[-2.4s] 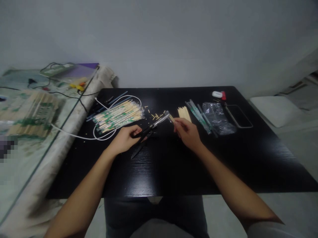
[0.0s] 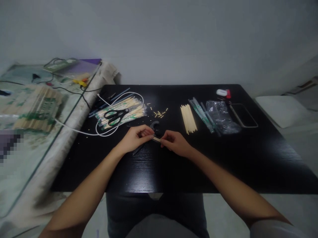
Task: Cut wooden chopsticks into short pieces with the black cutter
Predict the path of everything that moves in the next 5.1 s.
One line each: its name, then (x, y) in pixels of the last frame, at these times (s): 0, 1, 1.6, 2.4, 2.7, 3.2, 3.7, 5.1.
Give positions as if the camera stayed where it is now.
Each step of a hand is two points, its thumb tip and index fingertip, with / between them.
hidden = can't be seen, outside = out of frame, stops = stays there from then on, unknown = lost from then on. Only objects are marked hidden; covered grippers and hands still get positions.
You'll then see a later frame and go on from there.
clear plastic chopstick wrapper: (169, 144) (209, 116) (212, 127) (212, 127) (212, 127) (212, 127) (212, 127) hidden
wooden chopstick: (163, 141) (149, 118) (157, 128) (189, 135) (183, 139) (183, 141) (182, 139) (180, 139)
wooden chopstick: (162, 143) (149, 120) (156, 131) (166, 136) (166, 137) stops
left hand: (154, 137)/(153, 134) (131, 114)/(128, 113) (140, 119)/(138, 118) (158, 142)/(160, 142) (160, 147)/(161, 146) (147, 147)/(143, 125) (139, 133)/(141, 126) (149, 134)/(149, 119)
right hand: (159, 141)/(163, 143) (205, 109)/(209, 102) (168, 135)/(165, 134) (183, 118)/(179, 119) (174, 125)/(175, 123) (170, 127)/(170, 125) (170, 125)/(168, 123) (175, 132)/(170, 129)

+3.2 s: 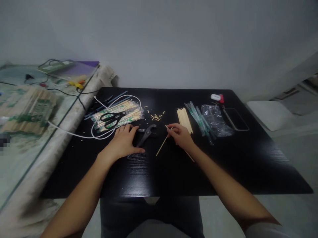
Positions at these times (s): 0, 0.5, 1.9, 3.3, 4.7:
black cutter: (147, 133) (145, 127) (155, 131) stops
wooden chopstick: (180, 143) (178, 142) (176, 142) (176, 140) (173, 139)
left hand: (144, 150)/(140, 128) (136, 136)/(138, 129) (146, 137)/(146, 122) (149, 139)/(148, 124) (151, 138)/(150, 132)
right hand: (167, 130)/(167, 128) (167, 128)/(165, 127) (172, 135)/(166, 132) (169, 137)/(165, 130) (167, 133)/(165, 132)

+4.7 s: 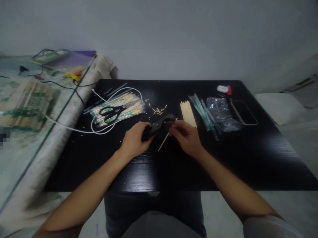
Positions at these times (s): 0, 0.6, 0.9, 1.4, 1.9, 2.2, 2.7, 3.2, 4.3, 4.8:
left hand: (153, 133)/(152, 126) (153, 133)/(150, 129) (152, 134)/(150, 130) (148, 135)/(149, 133) (149, 135)/(149, 132) (150, 135)/(151, 132) (149, 136)/(152, 131) (148, 137)/(149, 137) (143, 133)/(143, 130) (142, 135)/(143, 131)
right hand: (170, 128)/(168, 127) (170, 127)/(168, 125) (170, 126)/(168, 125) (169, 126)/(167, 125) (168, 127)/(167, 126) (169, 127)/(167, 128) (169, 129)/(166, 133) (169, 127)/(164, 131) (168, 125)/(163, 130) (162, 128)/(160, 121)

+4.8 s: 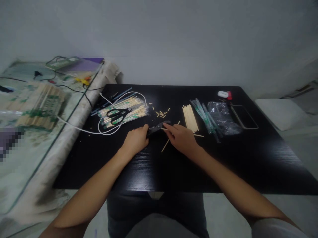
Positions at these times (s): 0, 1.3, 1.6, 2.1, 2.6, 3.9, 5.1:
black cutter: (155, 129) (146, 116) (140, 112) (136, 113) (142, 114) (153, 97) (148, 105)
wooden chopstick: (183, 133) (164, 126) (162, 124) (164, 127) (165, 135) (157, 118) (155, 122)
short wooden stick: hidden hidden hidden hidden (195, 120) (158, 121) (156, 124)
left hand: (146, 136)/(146, 132) (153, 126)/(153, 127) (150, 127)/(151, 122) (146, 123)/(147, 121) (148, 129)/(150, 127) (156, 111)/(154, 106) (156, 118)/(153, 118)
right hand: (165, 130)/(163, 123) (179, 116)/(179, 119) (177, 122)/(178, 122) (196, 118)/(195, 116) (195, 120)/(193, 119) (155, 126)/(154, 124) (153, 127)/(150, 125)

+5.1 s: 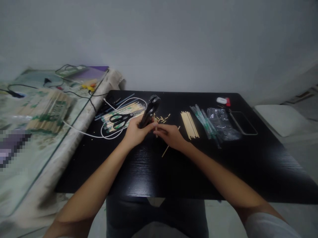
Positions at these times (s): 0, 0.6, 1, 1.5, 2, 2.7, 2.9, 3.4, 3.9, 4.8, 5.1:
black cutter: (149, 111) (150, 110) (140, 120) (144, 122) (143, 123) (142, 120) (132, 112) (150, 122) stops
wooden chopstick: (156, 128) (156, 127) (156, 129) (156, 130) (156, 130) (156, 130) (150, 121) (168, 132) (165, 131) stops
short wooden stick: (157, 129) (157, 128) (158, 130) (159, 131) (158, 131) (159, 131) (169, 125) (161, 138) stops
left hand: (157, 123)/(155, 124) (153, 121)/(153, 118) (131, 129)/(132, 113) (137, 131)/(136, 120) (133, 133)/(133, 125) (125, 130)/(132, 118) (127, 118)/(126, 115) (150, 126)/(144, 132) (148, 127)/(144, 133) (150, 129)/(146, 133) (150, 131)/(146, 132)
right hand: (154, 132)/(151, 130) (153, 128)/(150, 129) (153, 127)/(149, 129) (153, 128)/(149, 130) (153, 128)/(150, 131) (152, 128)/(150, 128) (162, 123)/(161, 122) (159, 135)/(164, 133) (158, 120)/(158, 127) (156, 123)/(156, 128) (156, 125)/(156, 131)

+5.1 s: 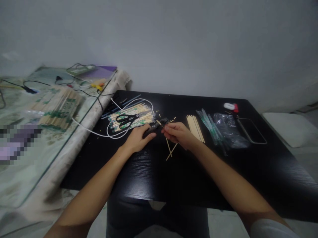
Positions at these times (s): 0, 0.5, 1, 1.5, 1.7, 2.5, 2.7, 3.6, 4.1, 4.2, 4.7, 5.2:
wooden chopstick: (170, 135) (172, 135) (175, 147) (176, 148) (178, 143) (178, 139) (176, 140) (192, 134) (190, 134) (191, 134) (190, 134) (191, 138)
left hand: (156, 133)/(152, 134) (155, 131)/(148, 137) (157, 134)/(148, 142) (156, 133)/(146, 142) (155, 131)/(143, 140) (153, 128)/(144, 137) stops
right hand: (163, 127)/(162, 133) (162, 126)/(162, 132) (165, 136)/(160, 125) (165, 136)/(160, 122) (167, 131)/(164, 117) (170, 129)/(171, 121) (168, 128)/(169, 121) (187, 120)/(186, 116) (185, 123)/(183, 118) (185, 123)/(183, 119) (185, 124)/(183, 119) (182, 136)/(177, 134)

